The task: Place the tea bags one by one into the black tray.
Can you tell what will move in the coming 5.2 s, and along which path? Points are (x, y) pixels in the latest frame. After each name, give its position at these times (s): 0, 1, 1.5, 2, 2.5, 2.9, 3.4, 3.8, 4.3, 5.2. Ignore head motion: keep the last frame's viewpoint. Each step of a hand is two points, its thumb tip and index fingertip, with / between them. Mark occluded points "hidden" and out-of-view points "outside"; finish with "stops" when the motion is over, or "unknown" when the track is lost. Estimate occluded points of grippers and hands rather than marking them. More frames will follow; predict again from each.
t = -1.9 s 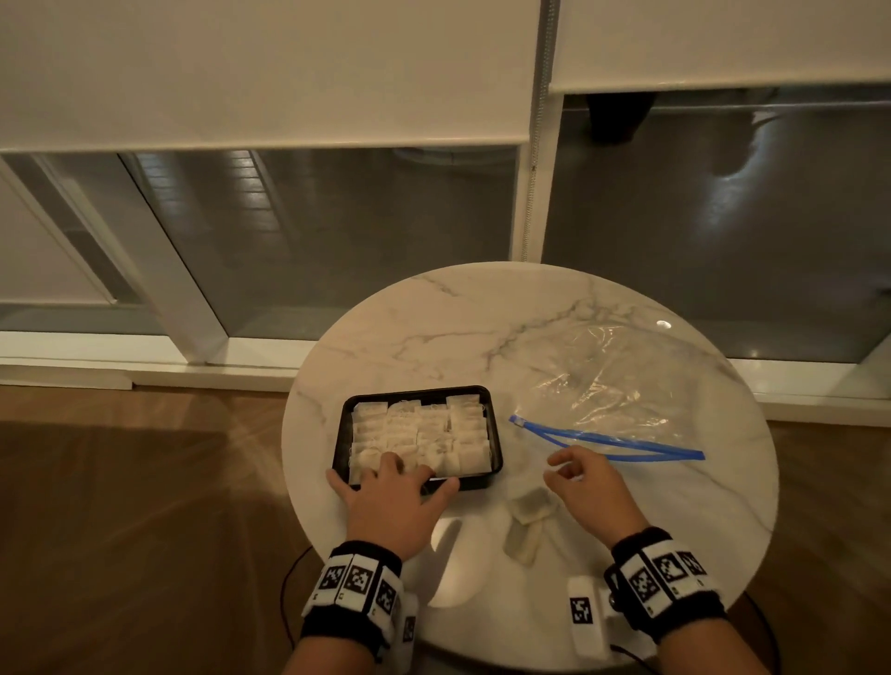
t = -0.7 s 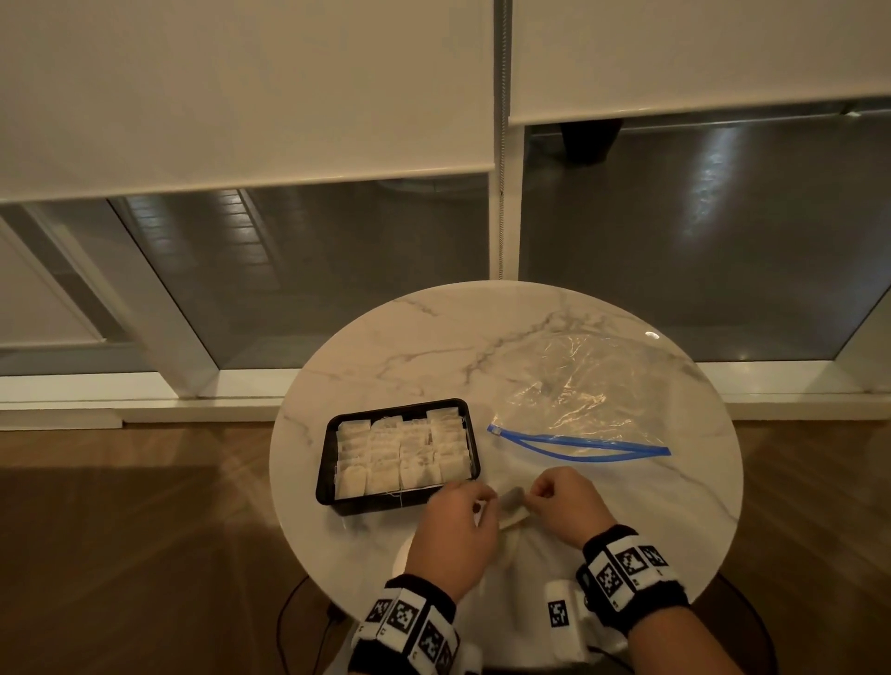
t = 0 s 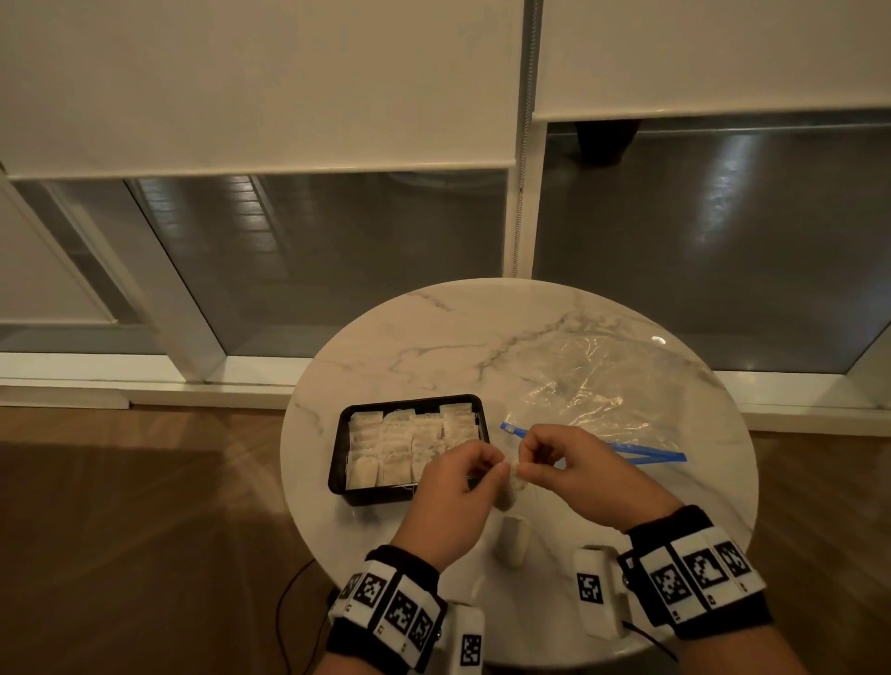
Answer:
white tea bag: (508, 486) (466, 445) (444, 450) hidden hidden hidden hidden hidden hidden hidden
left hand: (506, 462)/(511, 469) (442, 481)/(427, 478) (453, 481)/(429, 487) (453, 483)/(426, 493) (451, 482)/(425, 486) (449, 482)/(422, 491) (443, 481)/(422, 482) (443, 481)/(424, 477) (447, 482)/(437, 489) (463, 480)/(456, 461)
right hand: (514, 467)/(521, 471) (473, 423)/(475, 432) (450, 445)/(444, 444) (446, 442)/(440, 447) (438, 445)/(438, 449) (455, 456)/(439, 443) (451, 460)/(438, 442) (449, 455)/(435, 446) (444, 435)/(441, 422) (525, 506)/(528, 494)

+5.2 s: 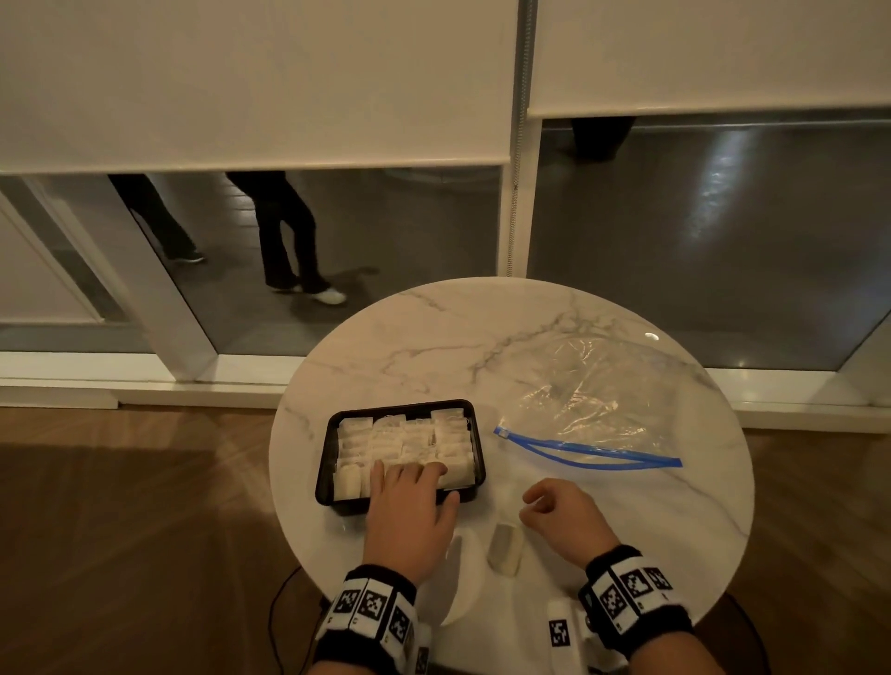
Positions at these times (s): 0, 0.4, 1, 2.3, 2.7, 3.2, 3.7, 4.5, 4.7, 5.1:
white tea bag: (505, 548) (502, 549) (505, 498) (483, 506) (475, 496) (470, 454) hidden hidden hidden hidden
left hand: (457, 488)/(450, 468) (494, 549)/(475, 543) (501, 503)/(492, 494) (486, 491)/(494, 497) (473, 488)/(481, 491) (422, 499)/(422, 487) (422, 508)/(414, 496) (428, 500)/(416, 490) (426, 502)/(416, 491) (406, 500)/(379, 491)
right hand: (520, 513)/(523, 501) (501, 534)/(510, 524) (506, 496)/(512, 484) (485, 490)/(489, 495) (479, 493)/(474, 492) (483, 446)/(480, 446) (458, 461)/(456, 457) (429, 488)/(442, 505) (429, 493)/(439, 500) (438, 495)/(441, 500)

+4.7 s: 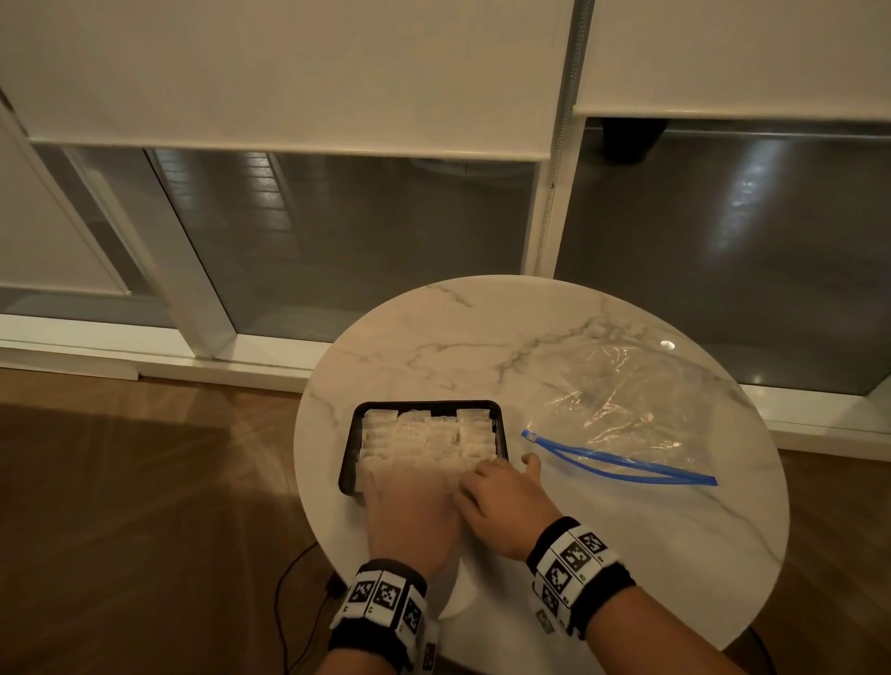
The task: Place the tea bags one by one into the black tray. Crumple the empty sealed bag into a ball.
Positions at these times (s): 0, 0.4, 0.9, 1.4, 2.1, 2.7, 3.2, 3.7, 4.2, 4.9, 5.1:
clear zip bag with blue seal: (624, 415) (624, 415) (624, 415) (624, 415) (650, 413) (673, 430) (686, 395) (682, 392) (669, 429) (742, 421) (773, 420)
left hand: (453, 501)/(441, 488) (433, 497)/(404, 485) (419, 484)/(409, 479) (416, 485)/(412, 465) (612, 422)/(579, 394) (714, 450)/(618, 416) (680, 396)/(686, 394) (675, 372)/(679, 363) (680, 401)/(666, 400) (709, 454)/(704, 372) unknown
right hand: (458, 492)/(465, 499) (466, 495)/(467, 500) (463, 485)/(462, 494) (453, 486)/(452, 492) (701, 449)/(753, 444) (688, 488)/(677, 469) (670, 467)/(651, 440) (718, 425)/(809, 382) (655, 435)/(654, 400) (700, 440)/(707, 428) unknown

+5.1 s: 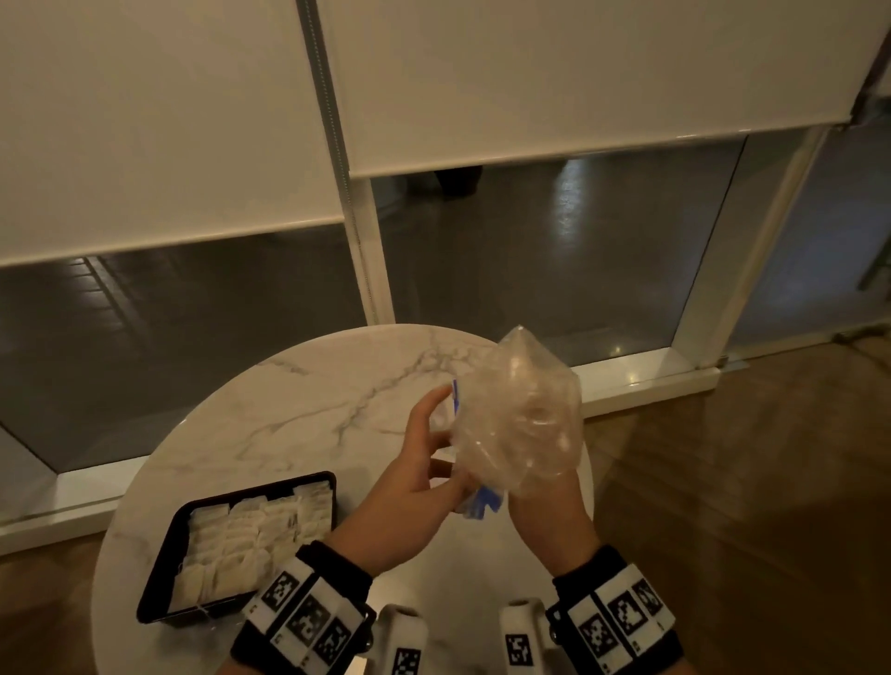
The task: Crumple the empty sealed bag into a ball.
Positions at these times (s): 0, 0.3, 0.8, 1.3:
clear zip bag with blue seal: (507, 427) (544, 414) (707, 439) (716, 526)

